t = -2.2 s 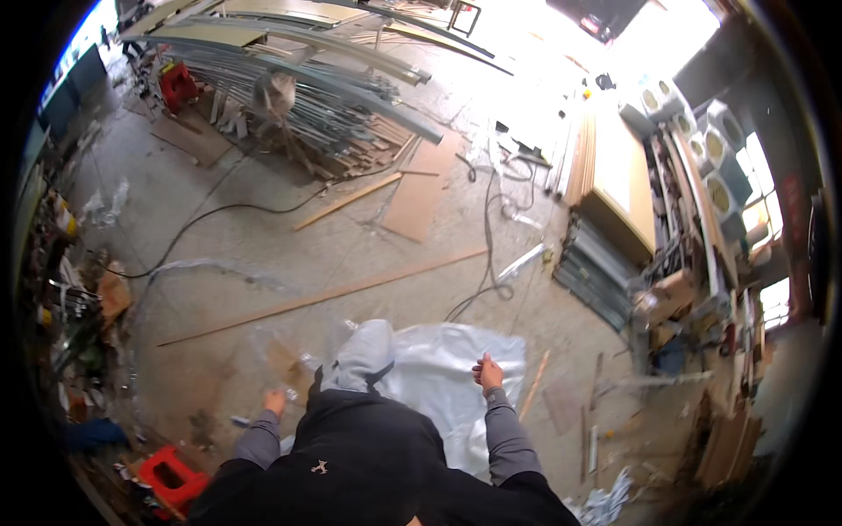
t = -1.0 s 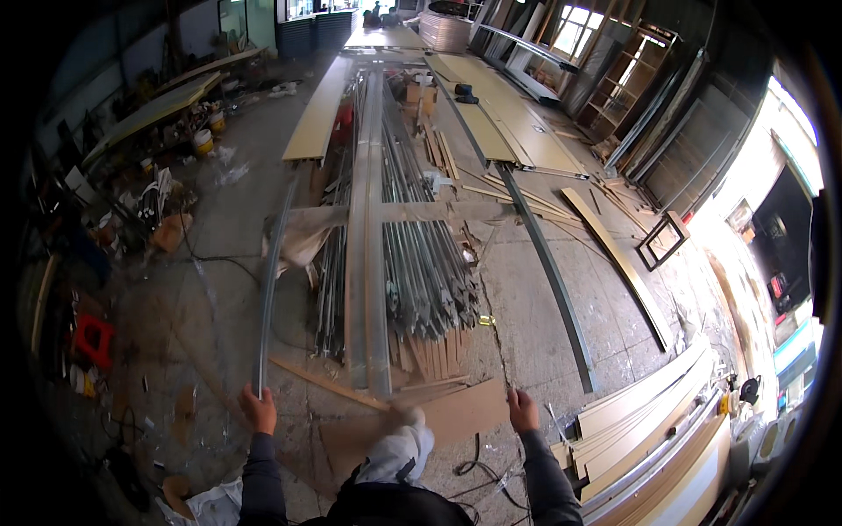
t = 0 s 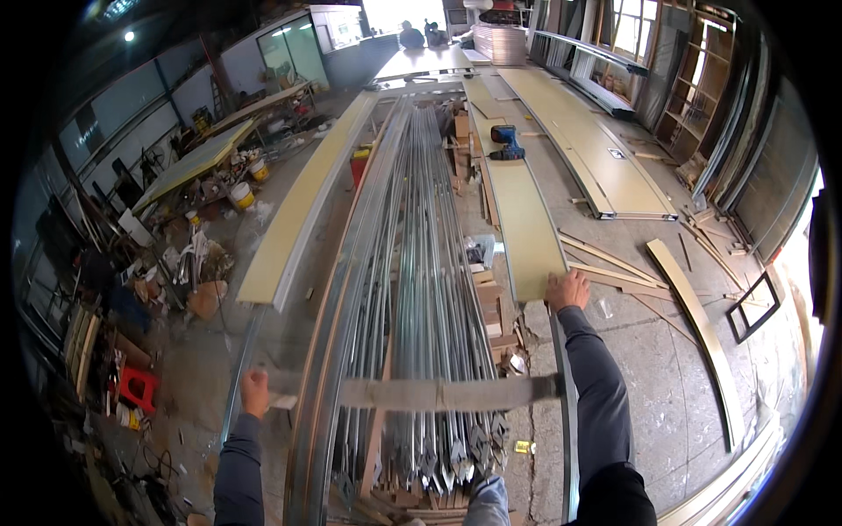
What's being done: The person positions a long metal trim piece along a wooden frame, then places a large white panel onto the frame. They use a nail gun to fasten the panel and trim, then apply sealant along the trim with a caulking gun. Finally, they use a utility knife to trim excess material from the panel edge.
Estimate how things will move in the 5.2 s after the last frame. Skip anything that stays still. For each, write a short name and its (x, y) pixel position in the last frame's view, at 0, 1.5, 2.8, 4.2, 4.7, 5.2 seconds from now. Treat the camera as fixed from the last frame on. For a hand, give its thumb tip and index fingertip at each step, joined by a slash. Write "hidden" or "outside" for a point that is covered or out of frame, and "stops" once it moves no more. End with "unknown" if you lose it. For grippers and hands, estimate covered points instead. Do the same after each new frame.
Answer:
left hand: (262, 375)/(258, 374) (252, 298)/(252, 317) (245, 286)/(250, 292) (244, 280)/(251, 294) (239, 295)/(235, 286) (241, 288)/(237, 295)
right hand: (551, 280)/(571, 278) (554, 266)/(575, 264) (557, 250)/(550, 266) (561, 251)/(555, 262) (567, 246)/(573, 255) (575, 253)/(591, 242)

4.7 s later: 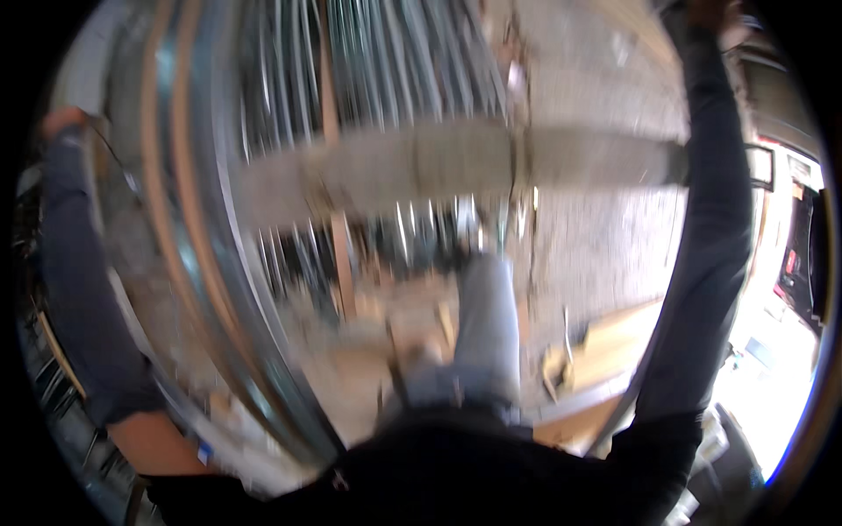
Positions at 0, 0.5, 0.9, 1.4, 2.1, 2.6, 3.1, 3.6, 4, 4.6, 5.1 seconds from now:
left hand: (74, 137)/(66, 132) (54, 134)/(61, 146) (52, 144)/(74, 143) (56, 134)/(83, 148) (64, 122)/(83, 139) (64, 127)/(86, 143) (68, 121)/(87, 135) (62, 123)/(81, 136) (65, 118)/(83, 135) stops

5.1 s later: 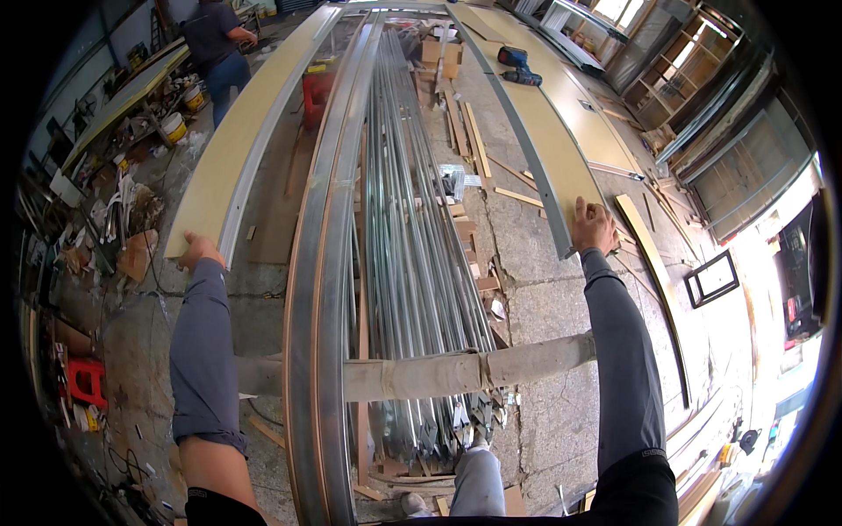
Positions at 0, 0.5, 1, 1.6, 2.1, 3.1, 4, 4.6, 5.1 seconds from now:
left hand: (188, 230)/(191, 255) (187, 231)/(189, 258) (187, 231)/(192, 260) (187, 237)/(190, 266) (183, 242)/(182, 272) (188, 242)/(190, 270) stops

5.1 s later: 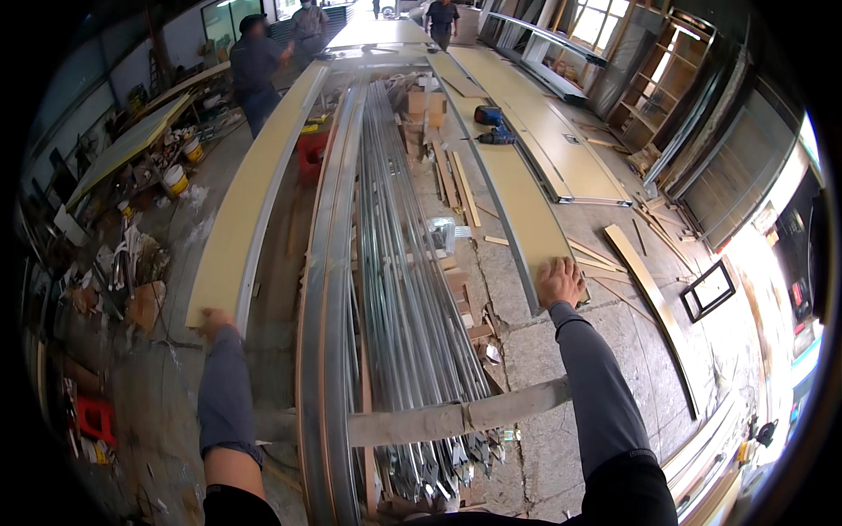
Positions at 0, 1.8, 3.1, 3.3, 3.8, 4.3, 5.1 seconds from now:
left hand: (204, 309)/(205, 331) (200, 307)/(205, 331) (262, 501)/(246, 489) outside outside outside outside
right hand: (546, 265)/(561, 258) (546, 265)/(560, 258) (540, 259)/(550, 255) (546, 273)/(548, 267) (430, 520)/(427, 506) outside outside

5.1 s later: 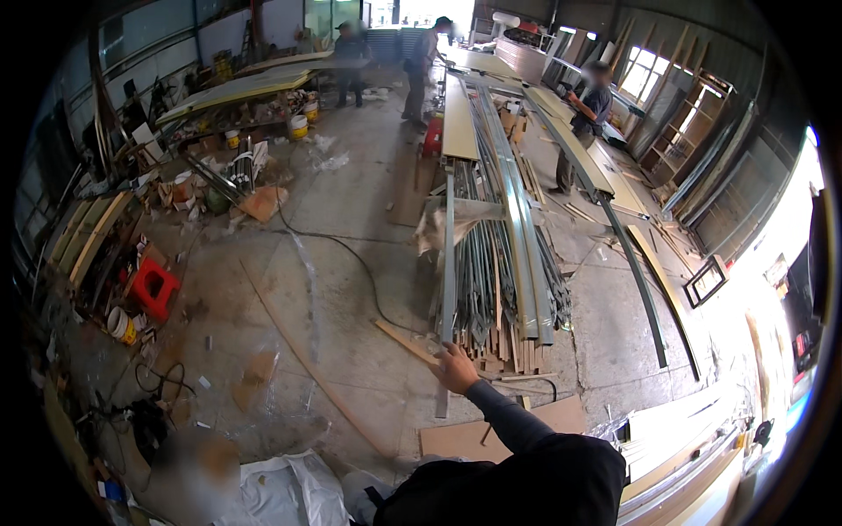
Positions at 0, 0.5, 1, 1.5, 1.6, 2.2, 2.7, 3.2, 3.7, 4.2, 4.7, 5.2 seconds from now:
left hand: (305, 461)/(317, 467) (252, 491)/(258, 493) (242, 507)/(250, 507) (176, 460)/(185, 461) (176, 450)/(185, 451) (123, 417)/(127, 417) (99, 403)/(102, 401) (83, 383)/(83, 383) (54, 283)/(52, 281) (56, 267)/(54, 262) (58, 271)/(58, 265) (59, 273)/(59, 268)
right hand: (434, 366)/(439, 354) (347, 374)/(354, 364) (344, 374)/(351, 380) (150, 338)/(155, 340) (131, 333)/(136, 334) (86, 282)/(90, 282) (77, 274)/(81, 270) (72, 273)/(76, 274) (61, 276)/(64, 275) stops

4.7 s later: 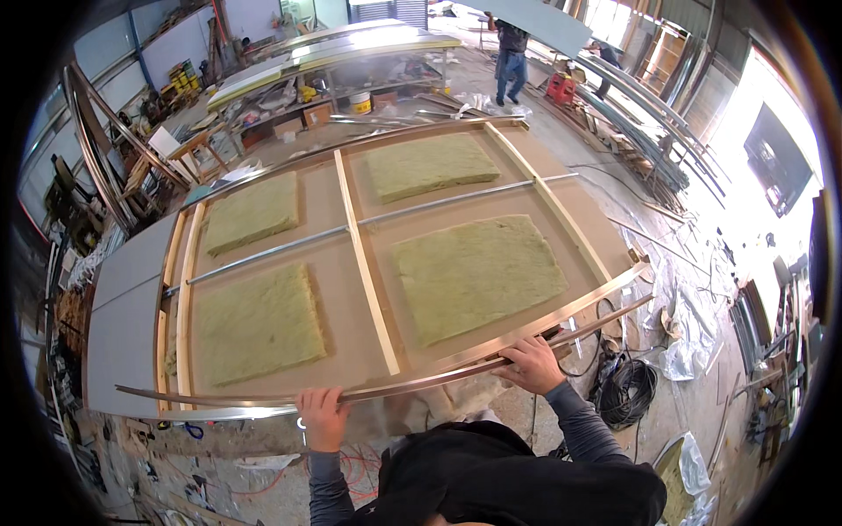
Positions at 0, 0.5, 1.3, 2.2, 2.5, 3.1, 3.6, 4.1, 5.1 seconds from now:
long metal trim strip: (401, 387) (413, 381) (414, 381) (424, 383) (417, 373) (402, 385) (414, 376) (407, 371) (379, 372)
left hand: (350, 407)/(338, 392) (367, 406)/(355, 394) (385, 393)/(367, 382) (357, 390)/(336, 378) (359, 380)/(340, 368) (338, 388)/(324, 373) (259, 391)/(246, 372) (278, 384)/(263, 362) (290, 384)/(271, 368)
right hand: (499, 372)/(502, 354) (499, 369)/(503, 353) (513, 367)/(516, 350) (537, 354)/(546, 340) (548, 349)/(550, 333) (562, 342)/(563, 326) (566, 320)/(580, 299) (573, 321)/(587, 305) (582, 306)/(590, 292)

